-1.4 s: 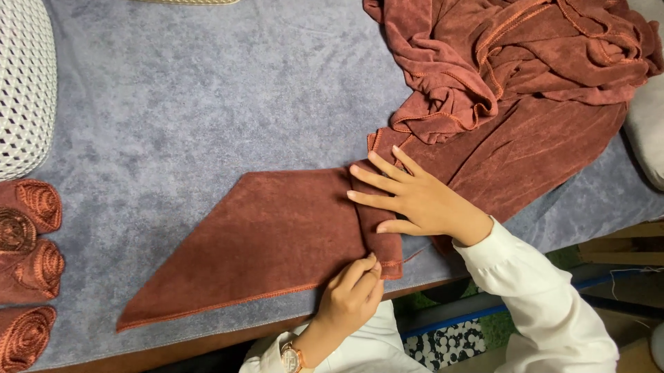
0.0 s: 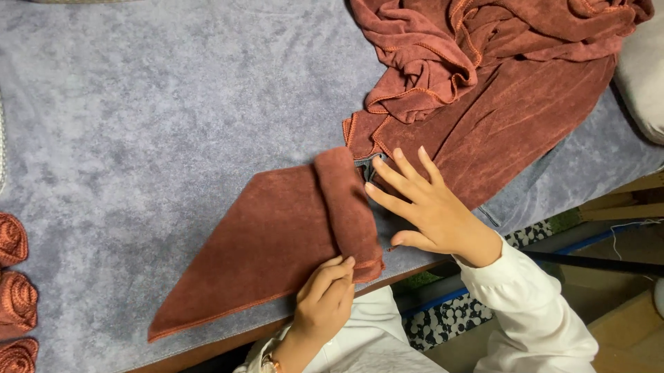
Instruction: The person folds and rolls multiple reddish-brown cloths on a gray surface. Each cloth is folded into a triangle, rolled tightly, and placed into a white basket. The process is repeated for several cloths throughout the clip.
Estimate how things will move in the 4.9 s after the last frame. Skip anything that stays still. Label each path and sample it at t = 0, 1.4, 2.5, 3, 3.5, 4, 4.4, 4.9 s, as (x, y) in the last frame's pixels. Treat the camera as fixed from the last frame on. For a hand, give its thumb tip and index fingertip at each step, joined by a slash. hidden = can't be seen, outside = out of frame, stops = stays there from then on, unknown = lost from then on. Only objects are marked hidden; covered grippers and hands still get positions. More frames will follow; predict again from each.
reddish-brown cloth: (296, 230) (258, 255) (238, 241) (241, 253) (228, 246) (228, 249) (230, 246) (232, 243)
left hand: (347, 271)/(350, 276) (176, 343)/(170, 366) (264, 302)/(252, 307) (259, 304)/(264, 310) (250, 309)/(249, 316) (254, 315)/(259, 313) (257, 307)/(263, 302) (264, 303)/(266, 301)
right hand: (392, 246)/(365, 189) (240, 282)/(208, 219) (192, 204)/(115, 179) (219, 229)/(168, 176) (286, 299)/(278, 285) (273, 314)/(264, 296) (285, 307)/(272, 292) (279, 292)/(280, 288)

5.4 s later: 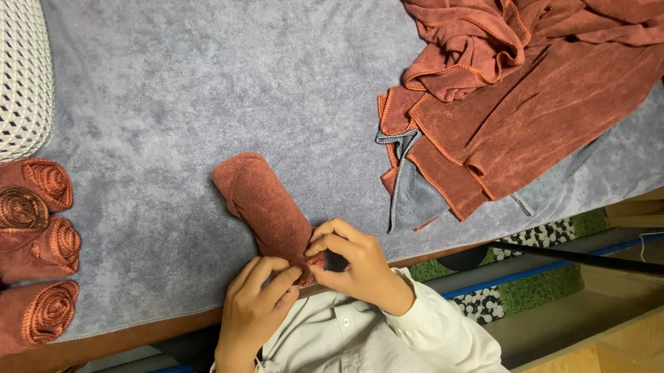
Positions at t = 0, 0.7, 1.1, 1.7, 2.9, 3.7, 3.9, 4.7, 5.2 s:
reddish-brown cloth: (264, 210) (266, 206) (262, 209) (266, 209) (181, 246) hidden hidden outside outside
left hand: (290, 276)/(298, 272) (300, 268)/(293, 265) (298, 264)/(295, 282) (298, 263)/(299, 273) (134, 298)/(124, 300) unknown
right hand: (309, 262)/(309, 254) (310, 254)/(315, 251) (309, 263)/(313, 260) (312, 261)/(314, 262) (310, 276)/(298, 267) (306, 273)/(298, 267) (306, 274)/(298, 266) (314, 275)/(304, 270) (390, 239)/(379, 229)

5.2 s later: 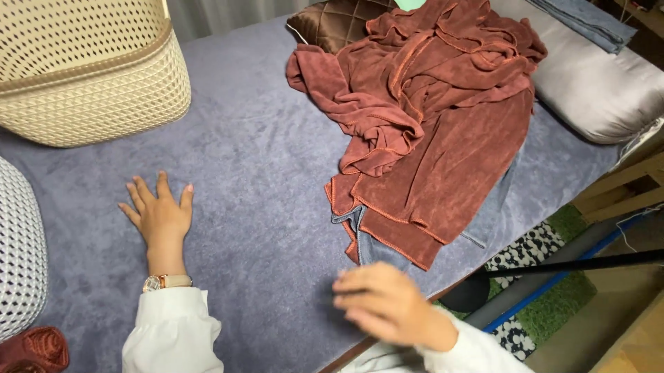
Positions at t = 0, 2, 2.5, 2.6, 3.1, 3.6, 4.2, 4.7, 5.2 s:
reddish-brown cloth: (363, 114) (256, 232) (302, 221) (310, 219) (344, 210) (339, 217) (345, 213) (371, 188) (367, 181)
right hand: (349, 307)/(339, 300) (511, 101)/(516, 76) unknown

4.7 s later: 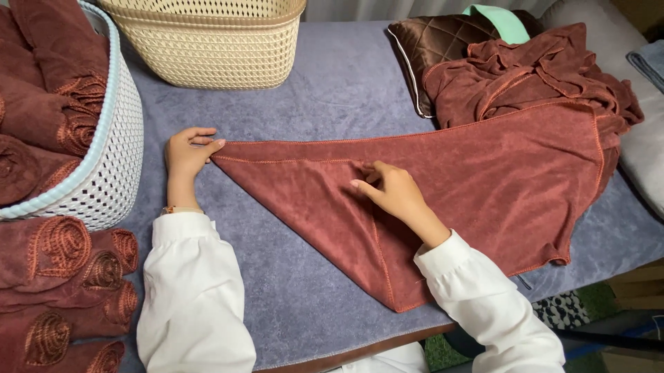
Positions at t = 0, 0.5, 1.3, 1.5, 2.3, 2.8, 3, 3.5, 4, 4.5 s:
reddish-brown cloth: (436, 197) (431, 190) (434, 190) (434, 191) (434, 191) (433, 196) (432, 196) (415, 219) (410, 219) (410, 222)
left hand: (223, 144)/(214, 131) (209, 150)/(212, 140) (212, 146)/(212, 138) (215, 144)/(214, 140) (218, 139)/(210, 137) (212, 133)/(210, 134) (198, 128)/(195, 130) (165, 171)/(171, 170) (354, 161)/(341, 159) (357, 166)/(356, 148)
right hand: (353, 184)/(364, 168) (357, 168)/(361, 158) (380, 139)/(383, 139) (382, 139)/(384, 139) (408, 210)/(421, 216) (417, 288)/(424, 300) (429, 297)/(435, 313) (416, 332)/(433, 347) (408, 327)/(418, 338) (409, 333)/(417, 339)

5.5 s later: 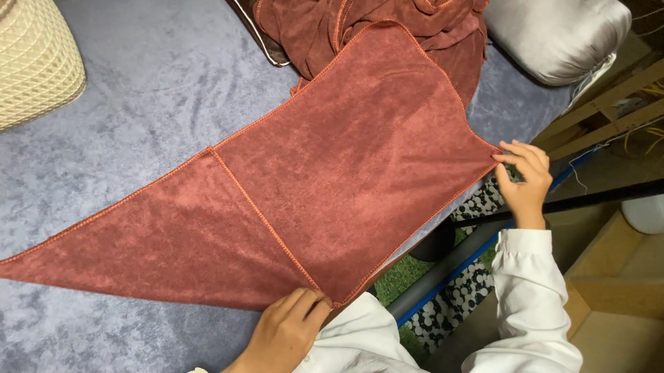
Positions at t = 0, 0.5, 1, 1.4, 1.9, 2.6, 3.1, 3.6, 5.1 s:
reddish-brown cloth: (306, 192) (276, 183) (268, 163) (259, 166) (258, 162) (246, 178) (244, 179) (237, 182) (267, 253)
left hand: (322, 306)/(328, 304) (234, 208)/(235, 210) (199, 157)/(199, 164) (208, 164)/(181, 150) (271, 185)/(244, 149) (171, 294)/(181, 267) (152, 280)/(160, 273) (131, 278)/(135, 267) outside
right hand: (501, 159)/(496, 158) (420, 46)/(417, 41) (376, 13)/(384, 9) (359, 29)/outside (341, 94)/(334, 61) (432, 91)/(415, 83) (429, 86)/(421, 77) (433, 58)/(426, 58) (438, 190)/(441, 178)

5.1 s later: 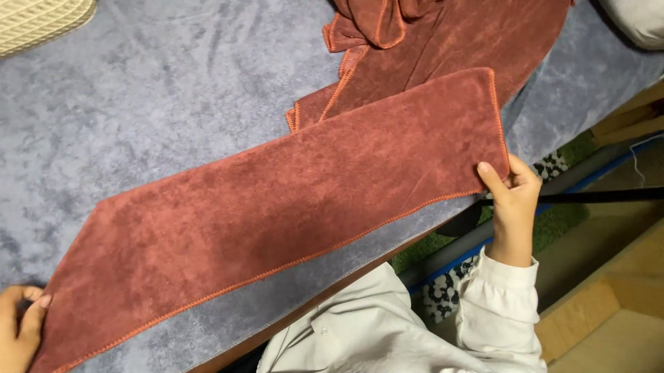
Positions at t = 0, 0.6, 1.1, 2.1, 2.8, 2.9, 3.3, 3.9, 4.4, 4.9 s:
reddish-brown cloth: (280, 212) (289, 213) (331, 188) (333, 192) (327, 190) (326, 190) (314, 199) (306, 204) (279, 210) (217, 217)
left hand: (46, 298)/(43, 299) (335, 134)/(334, 120) (414, 93)/(431, 82) (407, 90)/(425, 89) (412, 93)/(411, 97) (411, 96)/(405, 101) (386, 106)/(381, 110) (393, 119)/(388, 124) (349, 138)/(352, 131) (342, 190)/(346, 181)
right hand: (480, 163)/(486, 149) (436, 175)/(429, 168) (438, 175)/(462, 160) (436, 182)/(440, 176) (434, 188)/(440, 173) (437, 190)/(439, 174) (414, 196)/(413, 187) (413, 193)/(415, 185) (452, 207)/(436, 174) (356, 174)/(334, 133)

